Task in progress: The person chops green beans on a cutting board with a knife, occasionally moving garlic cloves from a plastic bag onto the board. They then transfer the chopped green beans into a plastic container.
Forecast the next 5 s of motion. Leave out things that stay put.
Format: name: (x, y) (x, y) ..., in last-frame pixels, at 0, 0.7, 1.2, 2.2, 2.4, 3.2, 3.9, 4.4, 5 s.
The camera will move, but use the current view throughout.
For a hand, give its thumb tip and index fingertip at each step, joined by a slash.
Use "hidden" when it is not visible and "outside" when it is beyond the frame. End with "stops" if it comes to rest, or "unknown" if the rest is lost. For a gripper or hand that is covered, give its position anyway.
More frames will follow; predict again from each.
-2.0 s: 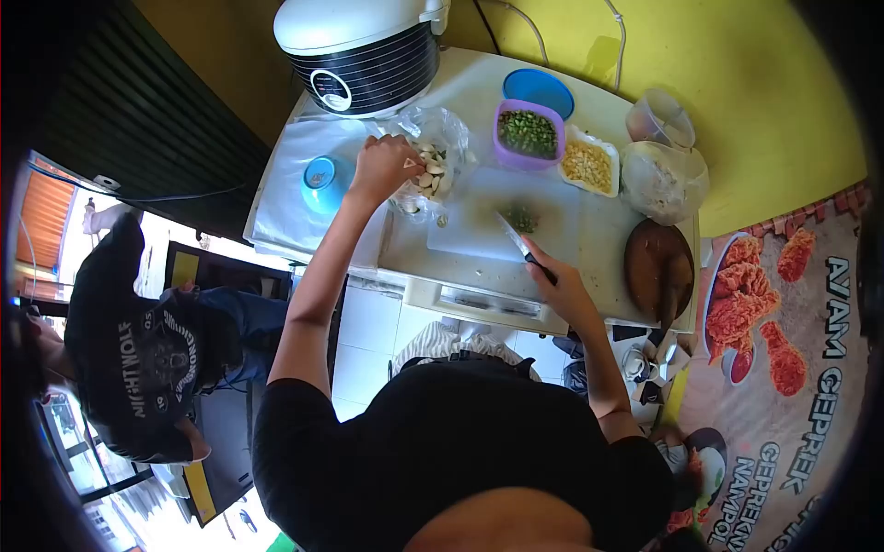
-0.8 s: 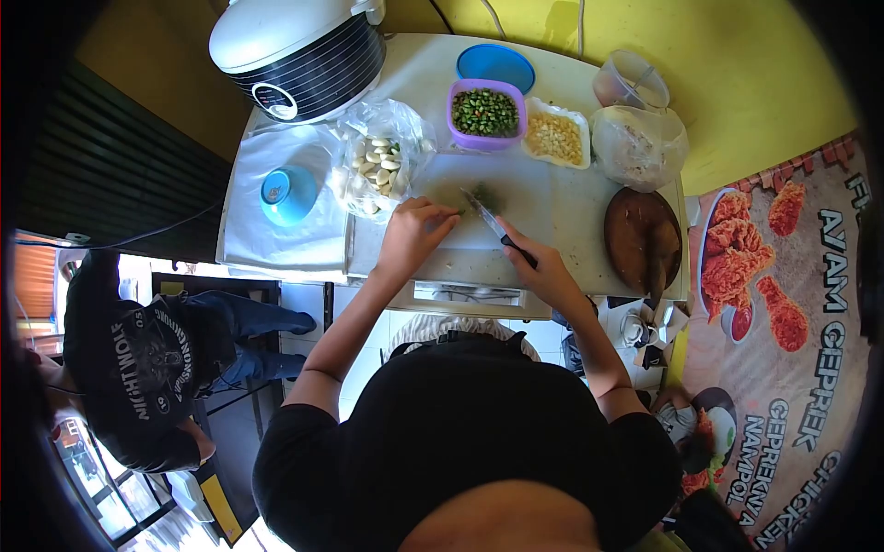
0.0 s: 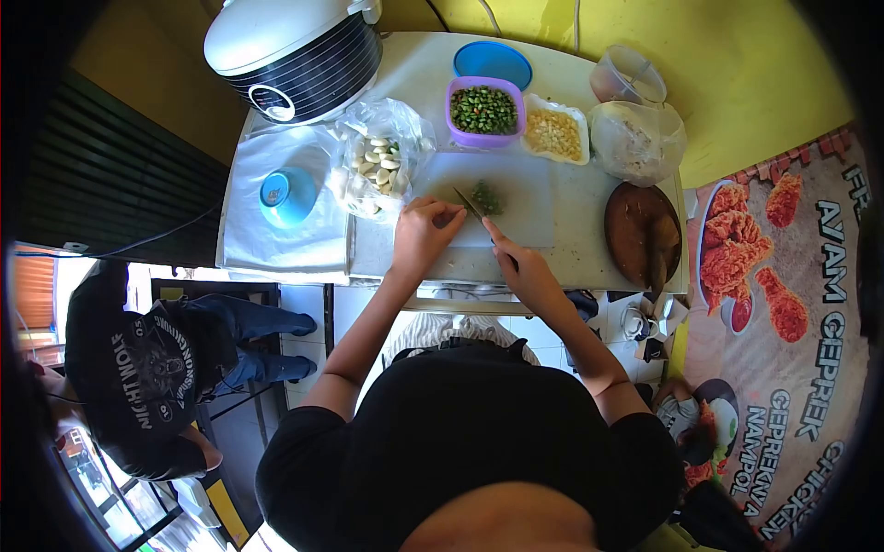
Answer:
black-handled kitchen knife: (482, 218) (483, 226) (505, 222) (476, 247) (474, 238) (477, 223) (494, 229) (492, 239) (476, 225)
small green bean: hidden hidden hidden hidden hidden hidden (413, 200) (459, 209) (460, 211)
left hand: (460, 215)/(457, 210) (459, 218)/(455, 213) (464, 205)/(468, 194) (359, 198)/(349, 181) (349, 182)/(335, 162) (338, 164)/(337, 157) (410, 205)/(404, 197) (457, 218)/(446, 209) (453, 222)/(451, 211)
right hand: (496, 255)/(488, 220) (498, 264)/(488, 227) (509, 249)/(507, 215) (489, 264)/(478, 237) (485, 256)/(477, 227) (487, 243)/(478, 213) (504, 251)/(497, 218) (498, 263)/(492, 227) (490, 262)/(480, 227)

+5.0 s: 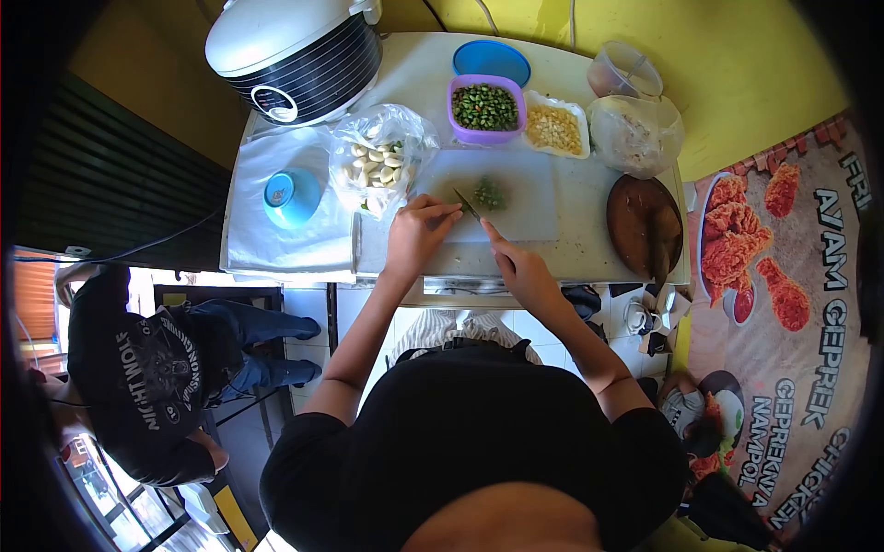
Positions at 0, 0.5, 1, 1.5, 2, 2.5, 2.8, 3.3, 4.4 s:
black-handled kitchen knife: (481, 218) (494, 226) (487, 218) (495, 230) (489, 225) (481, 218) (482, 223) (512, 219) (480, 225)
left hand: (458, 216)/(455, 206) (462, 212)/(457, 205) (464, 213)/(460, 207) (462, 213)/(458, 207) (461, 215)/(456, 207) (460, 214)/(456, 208) (460, 215)/(456, 208) (466, 214)/(463, 201) (344, 155)/(342, 151)
right hand: (495, 255)/(485, 220) (503, 255)/(498, 218) (503, 252)/(492, 217) (504, 262)/(499, 225) (500, 256)/(491, 219) (499, 251)/(485, 217) (498, 259)/(486, 225) (514, 246)/(513, 211) (488, 243)/(480, 213)

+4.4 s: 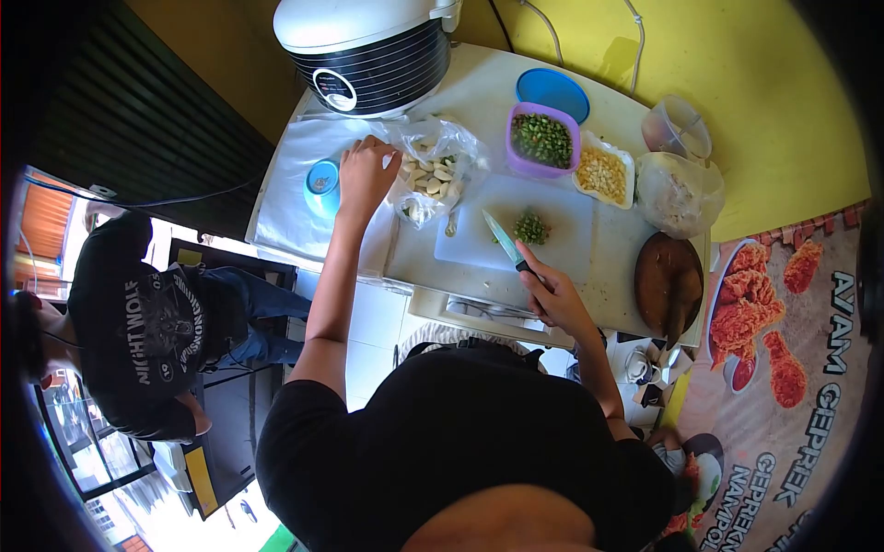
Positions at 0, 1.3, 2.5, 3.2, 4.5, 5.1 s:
black-handled kitchen knife: (517, 255) (529, 254) (517, 220) (514, 215) (521, 238) (520, 241)
small green bean: hidden (407, 150) (498, 202) (496, 203) (503, 217) (503, 223)
left hand: (395, 157)/(394, 152) (399, 161)/(394, 153) (490, 207)/(489, 201) (486, 205)/(484, 199) (493, 220)/(488, 214) (495, 226)/(490, 221)
right hand: (522, 275)/(518, 243) (533, 279)/(529, 244) (520, 245)/(520, 212) (517, 240)/(516, 207) (524, 264)/(523, 230) (523, 268)/(523, 233)

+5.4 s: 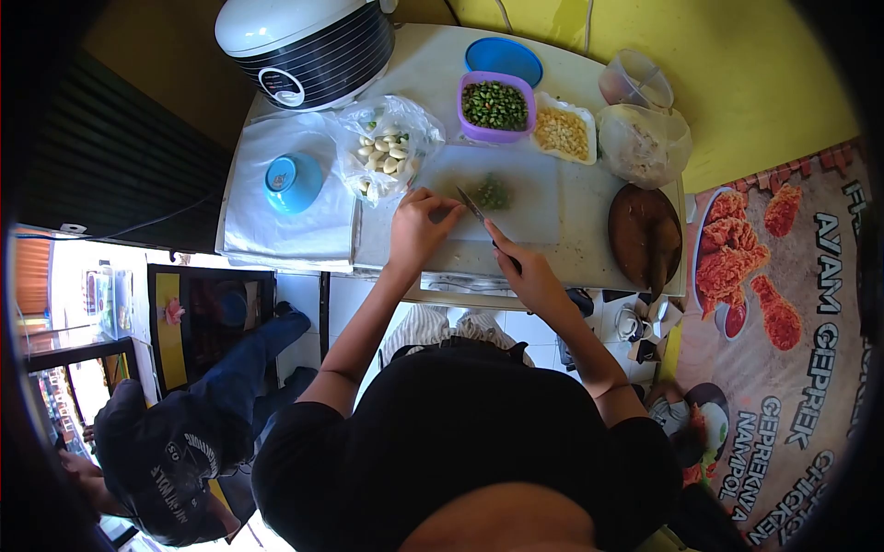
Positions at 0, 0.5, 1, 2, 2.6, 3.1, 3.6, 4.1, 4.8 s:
black-handled kitchen knife: (488, 225) (478, 216) (492, 214) (500, 210) (484, 225) (486, 230) (484, 228) (491, 229) (495, 233)
small green bean: hidden hidden hidden hidden hidden hidden (392, 124) (428, 158) (471, 209)
left hand: (459, 210)/(453, 204) (459, 211)/(454, 204) (463, 209)/(459, 204) (391, 142)/(386, 137) (407, 145)/(403, 138) (404, 145)/(406, 133) (386, 129)/(390, 120) (416, 169)/(419, 147) (466, 216)/(459, 173)
right hand: (495, 258)/(488, 220) (491, 253)/(482, 214) (501, 247)/(496, 210) (505, 235)/(503, 199) (493, 250)/(486, 212) (495, 254)/(487, 220) (494, 252)/(486, 217) (499, 255)/(492, 218) (503, 262)/(499, 225)

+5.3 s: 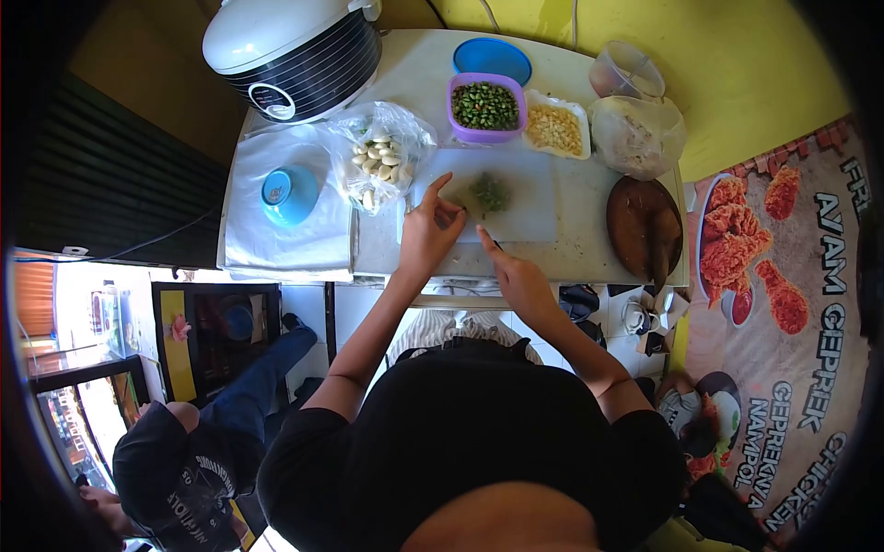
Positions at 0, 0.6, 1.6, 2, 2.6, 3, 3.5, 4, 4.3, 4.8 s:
black-handled kitchen knife: (482, 232) (517, 212) (503, 224) (487, 248) (492, 245) (499, 239) (502, 240) (498, 233) (490, 224) (493, 233)
small green bean: hidden hidden hidden hidden hidden (461, 201) (481, 213) stops
left hand: (460, 215)/(449, 176) (472, 206)/(467, 170) (372, 146)/(367, 145) (367, 149)/(363, 152) (368, 140)/(361, 138) (452, 207)/(446, 199) (473, 219)/(467, 214) stops
right hand: (497, 267)/(481, 227) (518, 238)/(519, 200) (510, 248)/(502, 211) (497, 270)/(485, 233) (500, 269)/(490, 232) (506, 265)/(500, 228) (509, 266)/(504, 227) (509, 268)/(499, 231) (504, 263)/(492, 227) (503, 272)/(495, 232)

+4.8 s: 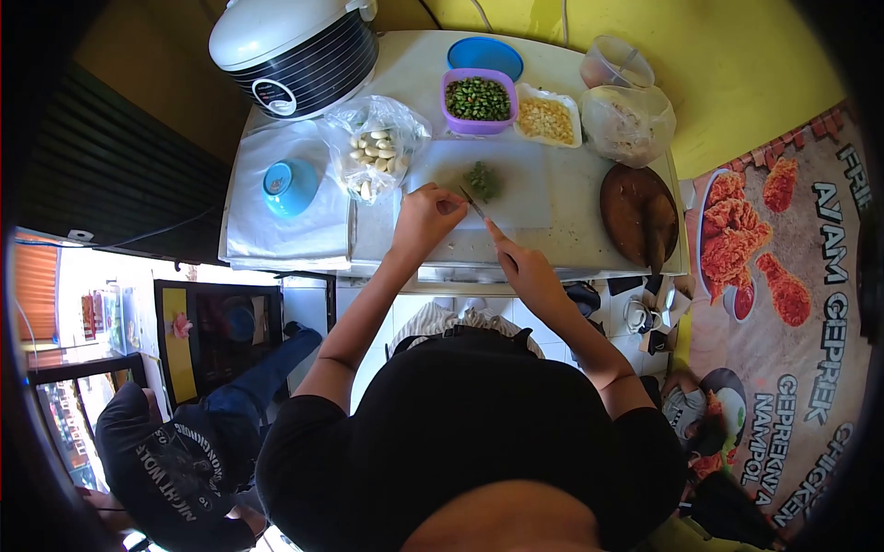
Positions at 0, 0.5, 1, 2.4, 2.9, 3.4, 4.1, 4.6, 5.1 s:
black-handled kitchen knife: (486, 218) (475, 207) (511, 202) (489, 194) (484, 213) (494, 208) (491, 219) (480, 217) (476, 213)
small green bean: hidden hidden hidden hidden hidden (439, 169) (462, 199) stops
left hand: (463, 210)/(456, 204) (464, 209)/(458, 204) (466, 192)/(463, 188) (388, 141)/(381, 141) (379, 137)/(370, 136) (429, 178)/(429, 171) (454, 207)/(450, 203) stops
right hand: (497, 257)/(489, 216) (489, 247)/(481, 205) (513, 231)/(513, 193) (496, 218)/(491, 182) (497, 235)/(484, 200) (504, 232)/(495, 199) (501, 244)/(491, 207) (499, 252)/(484, 216) (493, 247)/(483, 210)

